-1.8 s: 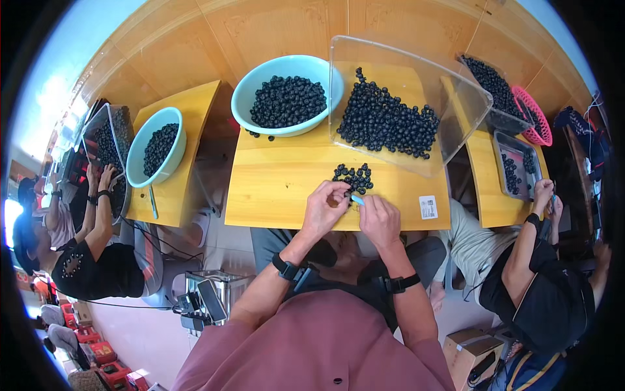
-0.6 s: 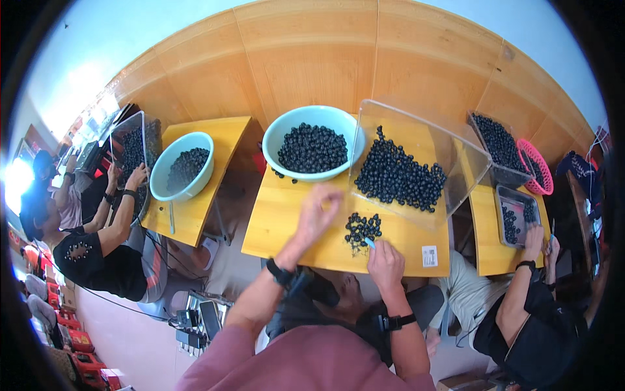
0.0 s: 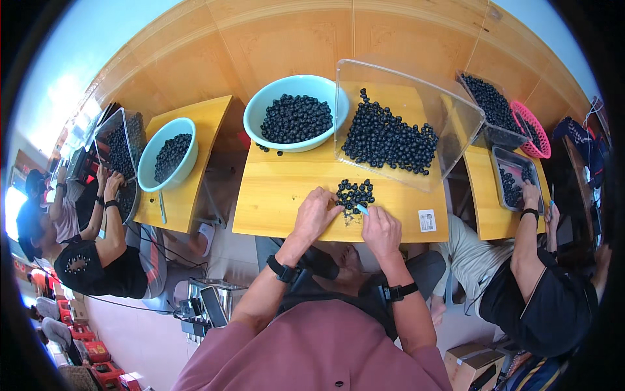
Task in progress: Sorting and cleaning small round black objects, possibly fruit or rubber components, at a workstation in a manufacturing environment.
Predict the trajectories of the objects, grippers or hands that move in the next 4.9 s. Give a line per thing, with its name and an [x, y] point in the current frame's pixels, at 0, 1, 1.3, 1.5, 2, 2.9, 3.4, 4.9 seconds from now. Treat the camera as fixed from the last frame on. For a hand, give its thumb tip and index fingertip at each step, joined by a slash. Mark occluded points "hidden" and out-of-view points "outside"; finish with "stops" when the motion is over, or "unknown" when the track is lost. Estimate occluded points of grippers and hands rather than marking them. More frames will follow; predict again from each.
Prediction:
small black bead: [339, 203] [349, 208] [348, 208] [347, 209] [346, 205] [354, 213] hidden [352, 210]
left hand: [342, 209]/[334, 200] [351, 211]/[348, 200] [351, 212]/[347, 201] [349, 213]/[344, 204] [348, 211]/[345, 202] [357, 218]/[355, 208] [365, 216]/[361, 208] [352, 214]/[353, 199]

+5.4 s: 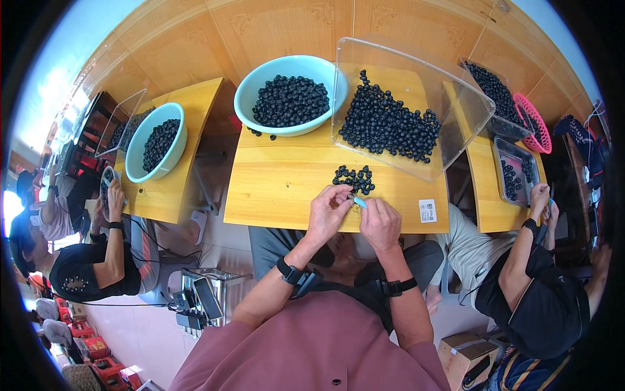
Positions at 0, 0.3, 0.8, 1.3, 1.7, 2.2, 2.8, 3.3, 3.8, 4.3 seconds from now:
left hand: [351, 202]/[350, 188] [352, 203]/[348, 190] [349, 200]/[350, 190] [311, 129]/[302, 99] [346, 201]/[348, 190] [342, 196]/[341, 185] [342, 193]/[341, 184] [349, 201]/[350, 189] [348, 201]/[349, 189] [347, 200]/[343, 185]

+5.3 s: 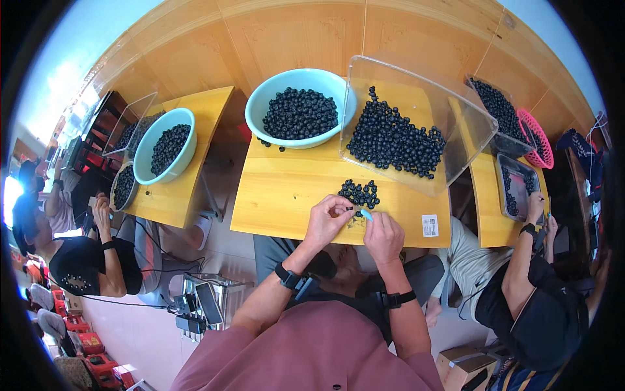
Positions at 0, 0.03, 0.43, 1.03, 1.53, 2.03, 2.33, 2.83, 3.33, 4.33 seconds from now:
small black bead: hidden hidden hidden hidden hidden hidden [341, 196] [348, 199] [347, 200] [355, 210]
left hand: [352, 213]/[350, 204] [352, 213]/[350, 203] [349, 210]/[348, 202] [353, 212]/[352, 203] [353, 214]/[352, 204] [350, 210]/[349, 202] [322, 150]/[321, 135] [347, 207]/[346, 199] [348, 205]/[346, 196] [354, 213]/[355, 202]

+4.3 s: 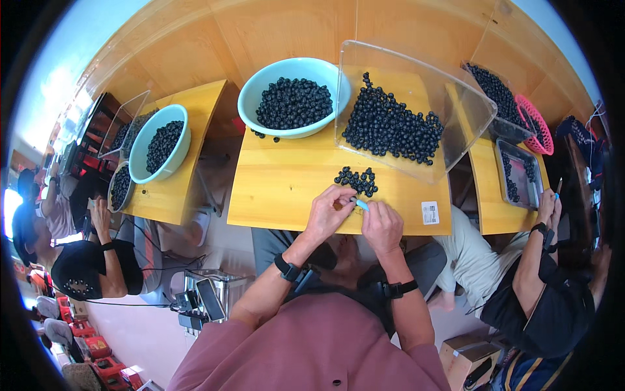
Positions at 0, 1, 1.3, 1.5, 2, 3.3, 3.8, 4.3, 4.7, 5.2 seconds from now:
small black bead: hidden hidden hidden hidden hidden hidden [358, 200] [361, 200] [357, 199] [345, 196]
left hand: [352, 203]/[352, 192] [350, 201]/[348, 193] [351, 201]/[348, 192] [348, 198]/[347, 190] [352, 203]/[351, 191] [347, 191]/[349, 186] [311, 134]/[308, 116] [357, 205]/[354, 195] [356, 205]/[354, 196] [346, 200]/[348, 192]

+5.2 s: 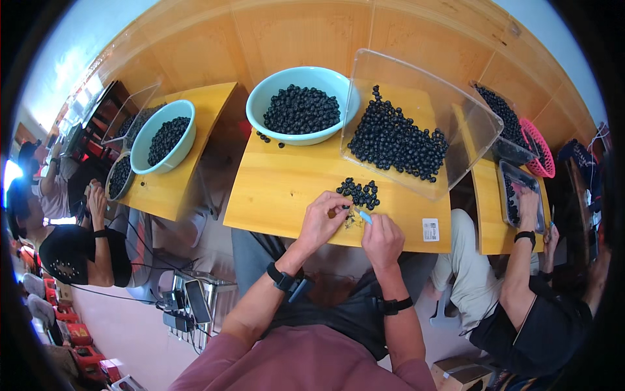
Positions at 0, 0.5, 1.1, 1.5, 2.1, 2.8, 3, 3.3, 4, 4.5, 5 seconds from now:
small black bead: hidden hidden hidden hidden [338, 191] [339, 190] [337, 189] [343, 198] [352, 211] [350, 212] [348, 208]
left hand: [346, 211]/[349, 203] [351, 218]/[351, 201] [351, 219]/[350, 200] [351, 218]/[349, 201] [315, 163]/[315, 157] [338, 195]/[335, 188] [339, 196]/[335, 189] [344, 204]/[343, 195] [352, 217]/[354, 202] [351, 217]/[349, 202] [349, 214]/[348, 204]

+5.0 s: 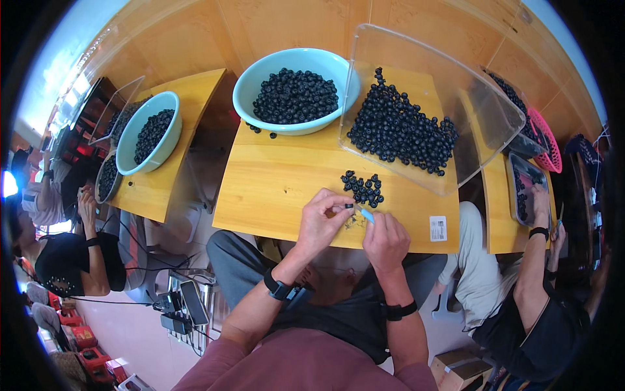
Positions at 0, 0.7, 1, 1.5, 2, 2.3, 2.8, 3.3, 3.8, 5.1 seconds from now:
small black bead: hidden hidden hidden hidden hidden hidden [343, 180] [342, 184] [339, 190] [353, 210]
left hand: [350, 211]/[350, 201] [347, 206]/[344, 197] [345, 207]/[342, 197] [352, 215]/[350, 202] [351, 212]/[347, 198] [341, 199]/[341, 191] [335, 169]/[342, 161] [338, 190]/[344, 183] [339, 196]/[343, 188] [352, 215]/[354, 200]

